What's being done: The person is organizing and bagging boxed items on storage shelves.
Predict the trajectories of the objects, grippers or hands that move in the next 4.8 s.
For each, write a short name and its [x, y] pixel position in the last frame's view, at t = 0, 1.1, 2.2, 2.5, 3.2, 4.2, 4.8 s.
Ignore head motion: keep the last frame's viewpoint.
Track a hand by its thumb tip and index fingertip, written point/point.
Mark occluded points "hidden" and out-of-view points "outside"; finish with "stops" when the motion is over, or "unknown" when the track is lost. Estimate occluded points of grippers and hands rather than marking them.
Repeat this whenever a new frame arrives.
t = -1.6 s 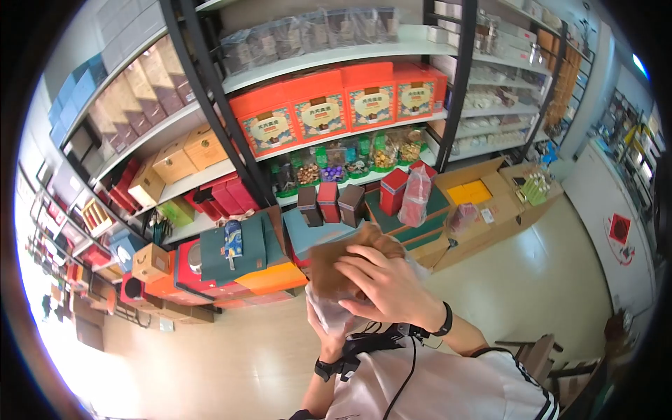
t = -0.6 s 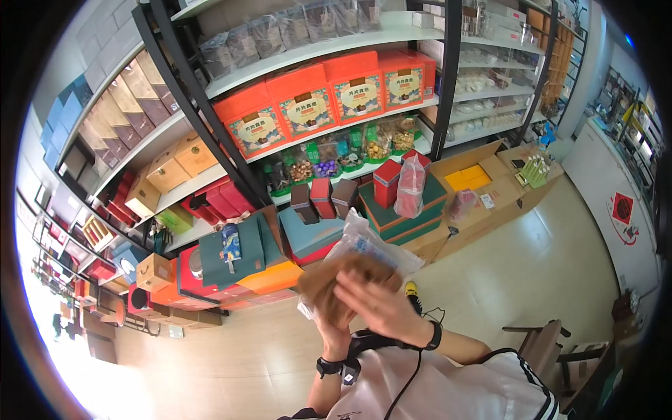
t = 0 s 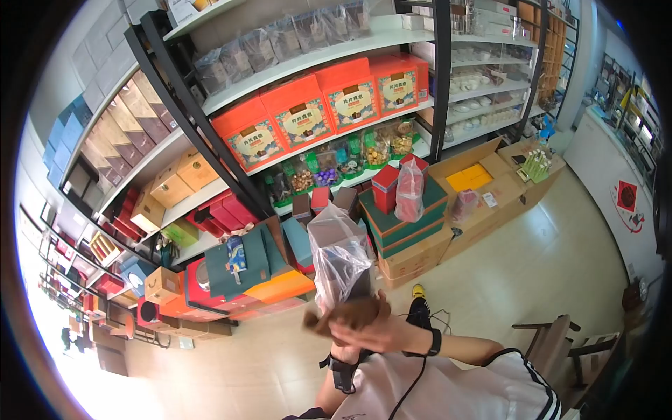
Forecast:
brown cloth: [352, 314] [434, 281] [433, 241] [410, 246] [343, 259] [363, 262] [375, 282]
dark brown tin in a clear plastic bag: [342, 262] [373, 310] [369, 275] [381, 267] [326, 273] [320, 263] [305, 241]
left hand: [321, 299]/[351, 277] [315, 299]/[338, 282] [351, 308]/[318, 258] [401, 313]/[377, 272] [348, 289]/[318, 261] [300, 270]/[317, 255] [288, 252]/[299, 237]
right hand: [364, 331]/[345, 324] [420, 308]/[421, 286] [389, 283]/[402, 237] [415, 268]/[395, 254] [367, 304]/[336, 281] [344, 301]/[339, 272] [387, 279]/[372, 272]

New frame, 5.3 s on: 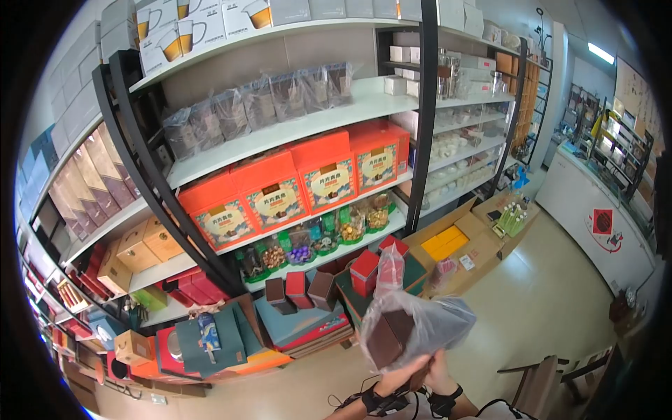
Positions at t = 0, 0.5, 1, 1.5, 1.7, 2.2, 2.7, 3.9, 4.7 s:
brown cloth: [416, 376] [455, 238] [402, 109] [396, 117] [395, 117] [492, 116] [465, 248] [484, 334] [432, 374]
dark brown tin in a clear plastic bag: [414, 329] [447, 182] [377, 76] [362, 84] stops
red tin in a clear plastic bag: [444, 272] [444, 272] [444, 272] [444, 272] [444, 272] [444, 272] [444, 272] [454, 322] [390, 391]
left hand: [426, 353]/[420, 337] [411, 289]/[396, 267] [408, 260]/[391, 251] [407, 268]/[393, 262] [405, 269]/[392, 262] [406, 269]/[392, 264] [417, 266]/[415, 259] [443, 343]/[399, 315] [404, 413]/[352, 419]
right hand: [424, 342]/[413, 338] [465, 183]/[459, 173] [377, 67]/[381, 69] [369, 79]/[373, 75] [371, 85]/[365, 77] [495, 72]/[490, 68] [464, 248]/[463, 235] [474, 328]/[473, 307] [455, 350]/[453, 346]

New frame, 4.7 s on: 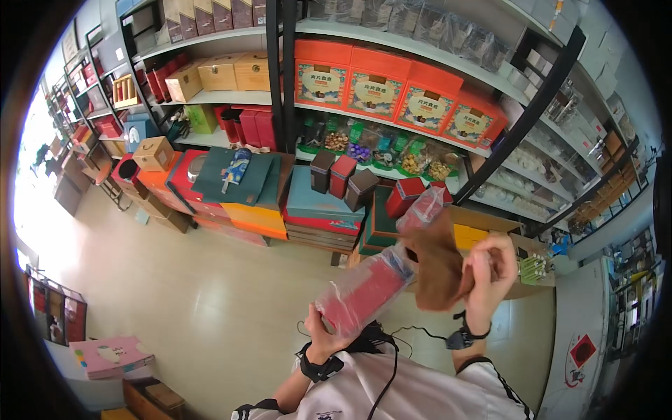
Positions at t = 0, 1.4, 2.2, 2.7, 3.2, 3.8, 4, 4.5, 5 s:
brown cloth: [436, 265] [447, 303] [446, 317] [442, 349] [448, 315] [459, 314] [450, 304] [443, 310] [435, 302]
red tin in a clear plastic bag: [363, 293] [359, 284] [386, 279] [390, 295] [383, 297] [381, 311] [389, 309] [392, 295] [390, 307]
left hand: [358, 323]/[317, 291] [354, 316]/[332, 290] [358, 311]/[370, 296] [358, 306]/[395, 307] [361, 311]/[385, 298] [344, 313]/[340, 292] [358, 308]/[354, 283] [405, 328]/[385, 298] [395, 334]/[392, 303]
right hand: [469, 252]/[470, 246] [405, 299]/[416, 273] [390, 330]/[382, 320] [427, 359]/[427, 353] [443, 319]/[442, 288] [435, 330]/[460, 287] [432, 314]/[439, 289] [439, 316]/[430, 299] [398, 344]/[398, 321]

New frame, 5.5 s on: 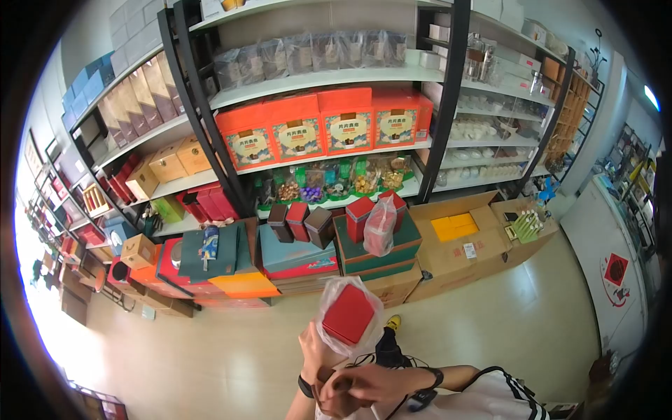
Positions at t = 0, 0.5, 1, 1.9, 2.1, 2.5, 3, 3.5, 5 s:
brown cloth: [341, 397] [380, 337] [405, 320] [442, 55] [440, 57] [434, 56] [426, 55] [424, 56] [404, 233]
red tin in a clear plastic bag: [350, 317] [322, 304] [369, 277] [418, 49] [420, 53] [418, 53] [415, 52] [410, 49] [410, 49]
red tin in a clear plastic bag: [379, 227] [379, 227] [379, 227] [379, 227] [379, 227] [379, 227] [379, 227] [379, 227] [343, 259]
left hand: [350, 335]/[326, 311] [293, 308]/[300, 296] [267, 305]/[283, 284] [356, 229]/[363, 229] [349, 232]/[357, 233] [351, 233]/[353, 232] [358, 210]/[362, 214] [351, 215]/[352, 221] [331, 259]/[311, 258]
right hand: [353, 390]/[330, 385] [370, 321]/[367, 302] [407, 274]/[401, 272] [428, 45]/[425, 33] [425, 44]/[420, 35] [421, 38]/[416, 33] [415, 39]/[406, 28] [419, 41]/[413, 28] [399, 234]/[388, 225]

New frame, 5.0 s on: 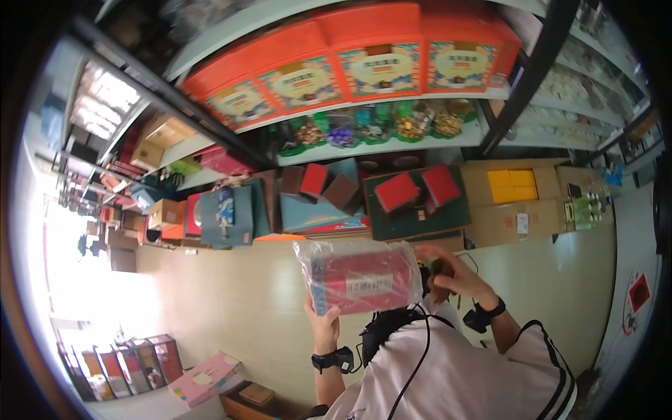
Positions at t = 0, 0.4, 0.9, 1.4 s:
brown cloth: [439, 281] [387, 273] [290, 252] [221, 263]
red tin in a clear plastic bag: [359, 278] [282, 307] [254, 280] [251, 256]
left hand: [336, 304]/[318, 282] [290, 338]/[276, 315] [232, 300]/[250, 283] [231, 270]/[252, 260]
right hand: [431, 286]/[423, 256] [302, 347]/[308, 299] [302, 204]/[278, 197] [223, 284]/[205, 272]

